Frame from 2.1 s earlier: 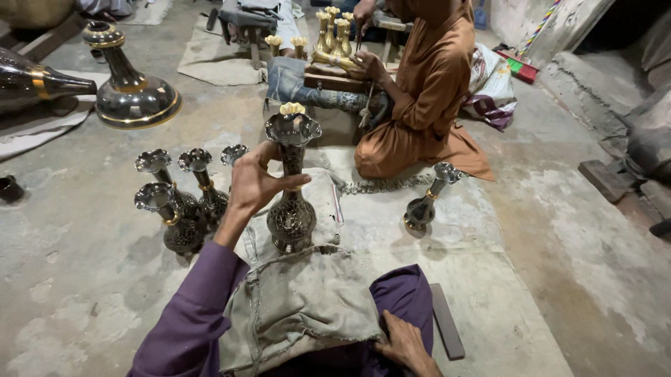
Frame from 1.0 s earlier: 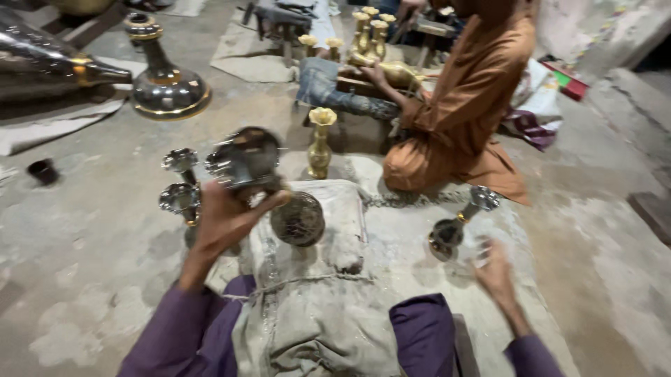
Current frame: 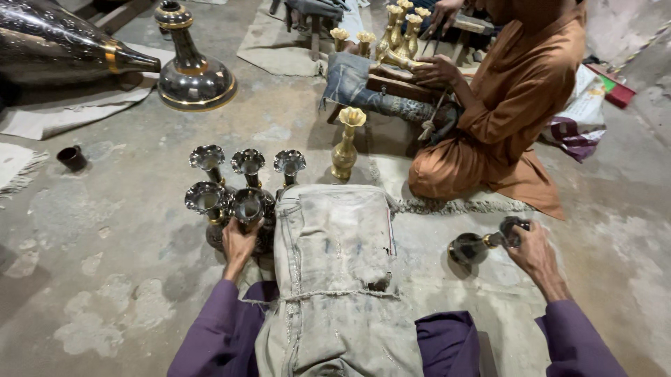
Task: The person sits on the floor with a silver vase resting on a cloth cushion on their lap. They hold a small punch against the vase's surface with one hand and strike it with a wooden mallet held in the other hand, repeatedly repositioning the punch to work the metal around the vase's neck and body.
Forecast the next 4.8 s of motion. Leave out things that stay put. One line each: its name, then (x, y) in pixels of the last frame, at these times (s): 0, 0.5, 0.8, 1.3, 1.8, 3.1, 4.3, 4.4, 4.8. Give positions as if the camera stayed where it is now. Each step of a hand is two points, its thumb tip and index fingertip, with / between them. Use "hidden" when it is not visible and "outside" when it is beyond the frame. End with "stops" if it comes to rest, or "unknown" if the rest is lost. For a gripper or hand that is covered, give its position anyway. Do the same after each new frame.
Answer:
engraved dark silver vase: (253, 224) (262, 236) stops
dark silver vase with gold band: (488, 242) (517, 245) (491, 295) (407, 349) (362, 367) (347, 263) (346, 267) (347, 269) (347, 277)
small punch: hidden (241, 246) (329, 303) (352, 258) (349, 267) (335, 346) (337, 348) (346, 350) (324, 290)
thin pale cord: (328, 294) (328, 294) (350, 297) (326, 305) (297, 314) (264, 325) (256, 341) (255, 342) (347, 306)
left hand: (267, 211)/(251, 202) (251, 242)/(249, 244) (322, 311)/(336, 296) (357, 272)/(346, 269) (363, 282)/(358, 262) (327, 351)/(334, 341) (349, 370)/(348, 337) (356, 367)/(357, 341) (338, 314)/(336, 288)
right hand: (501, 242)/(508, 221) (529, 241)/(559, 215) (540, 302)/(585, 263) (450, 357)/(476, 323) outside (376, 346)/(343, 336) (376, 340)/(353, 335) (379, 345)/(357, 338) (361, 318)/(348, 301)

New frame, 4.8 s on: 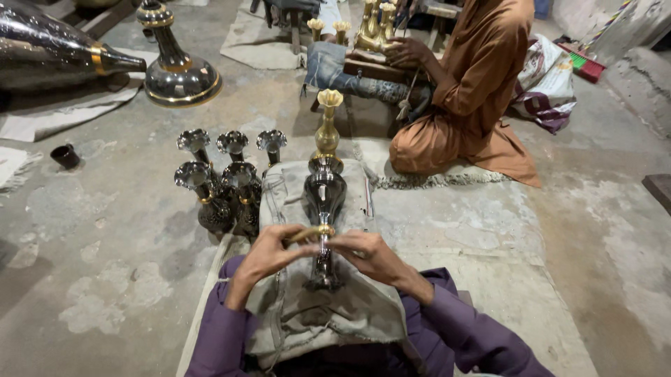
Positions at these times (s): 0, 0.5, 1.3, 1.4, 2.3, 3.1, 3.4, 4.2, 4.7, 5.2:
dark silver vase with gold band: (324, 222) (324, 243) (324, 250) (324, 250) (326, 246) (327, 254) stops
small punch: (304, 235) (260, 284) (238, 247) (254, 231) (288, 196) (330, 184) (335, 184) (342, 188) (333, 188) (326, 191)
flat wooden mallet stick: hidden hidden hidden hidden hidden (424, 320) (467, 260) (408, 179) (395, 167) (366, 152)
thin pale cord: (323, 241) (312, 261) (319, 264) (324, 269) stops
left hand: (317, 254)/(315, 234) (270, 287)/(274, 273) (247, 254)/(234, 240) (267, 240)/(244, 219) (297, 207)/(281, 181) (332, 197)/(330, 172) (333, 195)/(336, 172) (336, 203)/(342, 179) (334, 201)/(334, 179) (332, 204)/(325, 183)
right hand: (338, 256)/(325, 240) (341, 315)/(316, 303) (389, 270)/(380, 253) (403, 269)/(398, 250) (331, 327)/(309, 307) (408, 322)/(413, 307) (463, 275)/(470, 263) (437, 202)/(418, 154) (426, 189)/(397, 145) (408, 176)/(380, 139)

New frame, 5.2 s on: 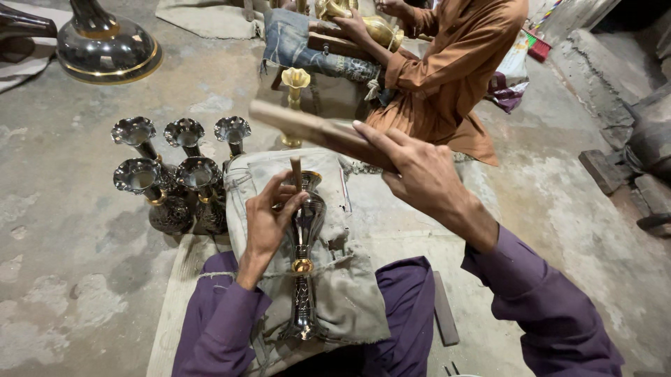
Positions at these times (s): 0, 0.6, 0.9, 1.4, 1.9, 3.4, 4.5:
small punch: (298, 181) (300, 178) (304, 172) (306, 177) (317, 176) (310, 178) (285, 179)
flat wooden mallet stick: (346, 140) (368, 156) (377, 160) (377, 145) (387, 169) (386, 205) (351, 137)
left hand: (305, 196)/(296, 173) (306, 192)/(300, 168) (310, 187)/(305, 162) (310, 192)/(306, 166) (312, 194)/(315, 167) (301, 193)/(309, 165) (294, 194)/(281, 170)
right hand: (391, 167)/(361, 126) (397, 170)/(367, 130) (407, 185)/(387, 141) (404, 184)/(390, 135) (407, 189)/(389, 139) (404, 229)/(391, 191) (368, 146)/(335, 118)

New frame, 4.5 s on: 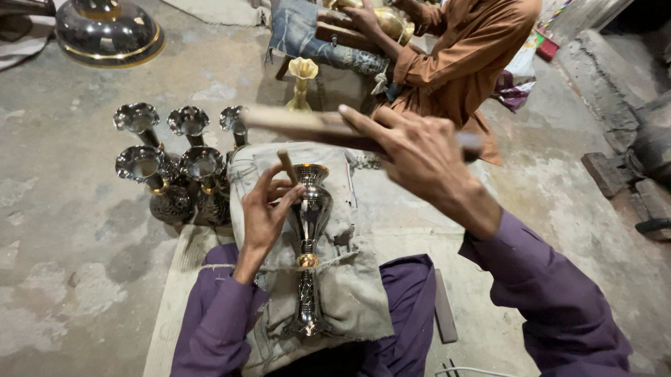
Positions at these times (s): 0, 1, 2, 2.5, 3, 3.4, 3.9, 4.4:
small punch: (291, 174) (315, 174) (331, 186) (328, 188) (308, 182) (292, 182) (289, 184) (313, 179)
flat wooden mallet stick: (362, 133) (399, 193) (398, 193) (402, 190) (398, 173) (352, 143) (372, 154) (391, 178)
left hand: (300, 189)/(288, 164) (313, 192)/(315, 162) (320, 203)/(333, 176) (319, 203)/(329, 177) (307, 198)/(307, 171) (302, 195)/(291, 173) (301, 195)/(289, 174) (311, 195)/(312, 166)
right hand: (379, 143)/(347, 114) (411, 210)/(391, 173) (413, 222)/(415, 180) (412, 216)/(415, 175) (412, 182)/(384, 145) (380, 161)/(349, 123) (379, 154)/(343, 125) (409, 195)/(386, 157)

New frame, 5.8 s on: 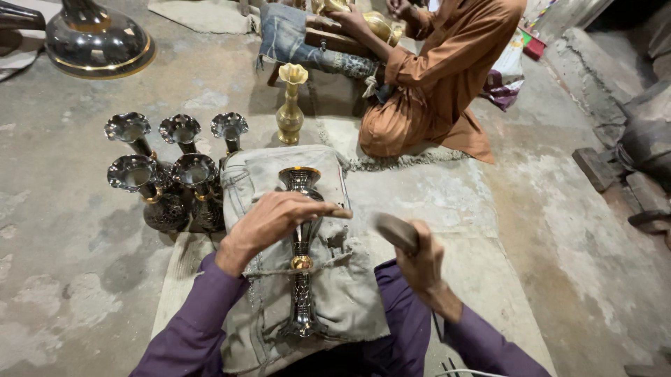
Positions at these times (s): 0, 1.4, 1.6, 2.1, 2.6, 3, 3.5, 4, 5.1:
small punch: (330, 213) (304, 185) (309, 181) (314, 177) (330, 181) (336, 183) (300, 179) (298, 183) (297, 194)
flat wooden mallet stick: (401, 235) (383, 154) (391, 154) (396, 164) (401, 168) (415, 183) (394, 206) (380, 148) (382, 167)
left hand: (312, 211)/(336, 201) (309, 193)/(303, 170) (311, 195)/(308, 170) (315, 194)/(315, 167) (323, 196)/(330, 168) (327, 199)/(339, 171) (307, 193)/(295, 167) (305, 195)/(297, 173) (305, 201)/(293, 178)
right hand: (397, 233)/(403, 216) (405, 175)/(386, 133) (415, 184)/(403, 137) (416, 187)/(402, 146) (409, 210)/(411, 163) (412, 224)/(416, 180) (409, 223)/(392, 191) (408, 168)/(382, 132) (400, 171)/(366, 141)

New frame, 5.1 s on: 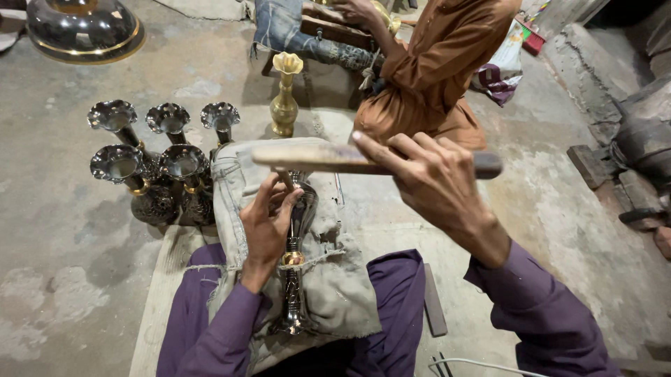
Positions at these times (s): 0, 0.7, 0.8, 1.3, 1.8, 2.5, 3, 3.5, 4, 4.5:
small punch: (288, 186) (305, 175) (310, 176) (324, 179) (331, 191) (296, 178) (294, 180) (289, 183) (287, 177) (301, 183)
flat wooden mallet stick: (375, 160) (385, 162) (388, 160) (403, 180) (392, 208) (390, 187) (383, 162) (379, 161) (393, 170) (387, 180)
left hand: (296, 193)/(284, 170) (304, 190)/(305, 165) (306, 188)/(312, 166) (316, 196)/(324, 167) (318, 204)/(335, 182) (299, 192)/(295, 159) (296, 191)/(291, 165) (294, 194)/(286, 169) (294, 190)/(289, 163) (296, 198)/(302, 168)
right hand: (394, 164)/(359, 133) (405, 177)/(384, 136) (405, 186)/(389, 141) (409, 205)/(412, 164) (399, 232)/(405, 195) (403, 198)/(386, 164) (398, 168)/(365, 134) (399, 169)/(361, 134) (415, 184)/(386, 145) (405, 200)/(386, 160)

